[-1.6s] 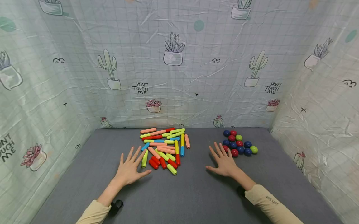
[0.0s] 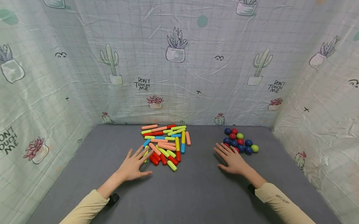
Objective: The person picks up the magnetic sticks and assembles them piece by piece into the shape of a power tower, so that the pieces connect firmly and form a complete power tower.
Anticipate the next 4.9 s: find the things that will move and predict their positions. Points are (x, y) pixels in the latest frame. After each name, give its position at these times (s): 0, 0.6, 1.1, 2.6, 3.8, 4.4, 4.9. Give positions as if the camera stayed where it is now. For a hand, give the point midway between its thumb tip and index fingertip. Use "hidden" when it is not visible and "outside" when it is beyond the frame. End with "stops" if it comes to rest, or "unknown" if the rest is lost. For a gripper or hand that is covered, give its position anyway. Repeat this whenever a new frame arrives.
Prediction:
short lime-green magnetic stick: (172, 166) (172, 166) (172, 166) (175, 164) (189, 158) (192, 159) (193, 165)
red magnetic ball: (225, 146) hidden hidden (224, 147) (206, 154) (200, 156) (198, 159)
left hand: (151, 162) (168, 170) (170, 172) (174, 167) (187, 160) (190, 161) (190, 167)
right hand: (215, 158) (219, 150) (219, 146) (222, 148) (203, 155) (197, 158) (196, 162)

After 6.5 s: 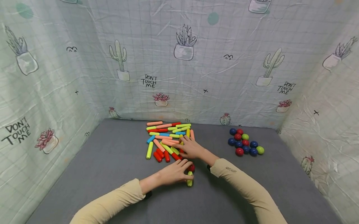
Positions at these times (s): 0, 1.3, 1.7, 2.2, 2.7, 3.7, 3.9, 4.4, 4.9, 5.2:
short lime-green magnetic stick: (174, 151) (179, 152) (179, 153) (180, 154) (194, 158) (197, 169) (196, 169) (196, 169) stops
red magnetic ball: (240, 152) (240, 152) (240, 152) (240, 152) (240, 152) (240, 152) (236, 152) (228, 153) (219, 154) (206, 159)
left hand: (189, 182) (187, 172) (187, 171) (187, 171) (187, 170) (189, 175) stops
right hand: (175, 150) (176, 154) (178, 154) (178, 154) (192, 159) (216, 158) (229, 155) (236, 153) (217, 155) (204, 160)

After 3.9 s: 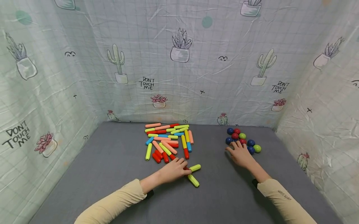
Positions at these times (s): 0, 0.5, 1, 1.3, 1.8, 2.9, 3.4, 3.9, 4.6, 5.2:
short lime-green magnetic stick: (194, 180) (193, 180) (195, 179) (195, 179) (197, 175) (201, 175) (199, 173) (200, 173) (200, 176) (198, 177)
red magnetic ball: hidden hidden hidden hidden (187, 175) (193, 180) (192, 180) (193, 180) (191, 180) hidden
red magnetic ball: (234, 151) (225, 152) (216, 153) (204, 157) (202, 161) hidden (193, 159) stops
short red magnetic stick: (186, 154) (186, 154) (186, 154) (186, 154) (186, 154) hidden (192, 149) (200, 161) (200, 164) (200, 164)
dark blue magnetic ball: (229, 141) (229, 141) (229, 141) (229, 141) (229, 141) (229, 141) (229, 141) (229, 141) (221, 147) (215, 152)
left hand: (187, 175) (186, 175) (188, 175) (188, 175) (188, 176) (192, 181) stops
right hand: (226, 154) (233, 152) (214, 154) (202, 159) (199, 164) (182, 154) (191, 151) (199, 163) (223, 141) (213, 154)

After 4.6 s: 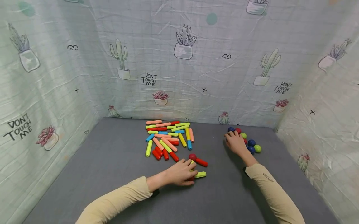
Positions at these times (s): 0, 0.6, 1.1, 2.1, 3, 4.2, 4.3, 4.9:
short lime-green magnetic stick: (200, 175) (198, 175) (198, 176) (197, 174) (194, 169) (192, 168) (193, 168) (194, 166)
red magnetic ball: (191, 178) hidden hidden hidden hidden (183, 163) (183, 163) (187, 160)
red magnetic ball: (192, 157) (193, 157) (193, 156) (191, 155) (196, 154) (199, 154) (199, 154) (205, 156)
dark blue magnetic ball: (222, 146) (216, 151) (210, 168) (206, 174) (203, 172) stops
left hand: (194, 179) (192, 178) (194, 177) (193, 175) (190, 169) (177, 160) (173, 158) (167, 155)
right hand: (224, 140) (214, 153) (208, 171) (204, 178) (200, 162) (199, 174) stops

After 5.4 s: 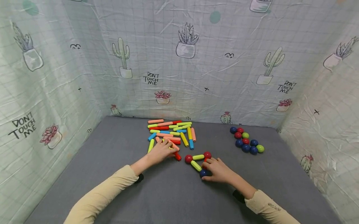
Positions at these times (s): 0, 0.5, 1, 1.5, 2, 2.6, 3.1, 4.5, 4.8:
short light-blue magnetic stick: (191, 144) (191, 144) (191, 144) (191, 144) (192, 145) (192, 141) (204, 146) (205, 149) (205, 148)
short red magnetic stick: (178, 156) hidden hidden hidden hidden hidden hidden (177, 148) (189, 149)
left hand: (175, 153) (192, 153) (191, 157) (189, 156) (189, 156) (189, 155) (188, 155) (177, 150) (192, 152)
right hand: (201, 175) (201, 177) (201, 168) (194, 146) (190, 147) (190, 143) (201, 146) (203, 152) (203, 152)

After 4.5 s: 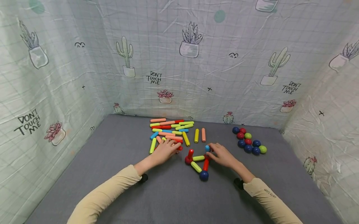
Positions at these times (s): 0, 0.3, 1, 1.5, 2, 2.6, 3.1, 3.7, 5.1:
short red magnetic stick: (179, 148) (192, 149) (206, 167) stops
dark blue magnetic ball: (242, 144) (242, 144) (242, 144) (242, 144) (239, 142) (236, 141) (194, 146) stops
red magnetic ball: (241, 136) (241, 136) (241, 136) (241, 136) (241, 136) (241, 136) (241, 136) hidden (212, 143)
left hand: (179, 150) (194, 153) (207, 169) (195, 154) (191, 148) (191, 152) stops
right hand: (206, 152) (205, 152) (206, 152) (209, 152) (233, 141) (233, 140) (193, 147) (230, 134) (211, 144)

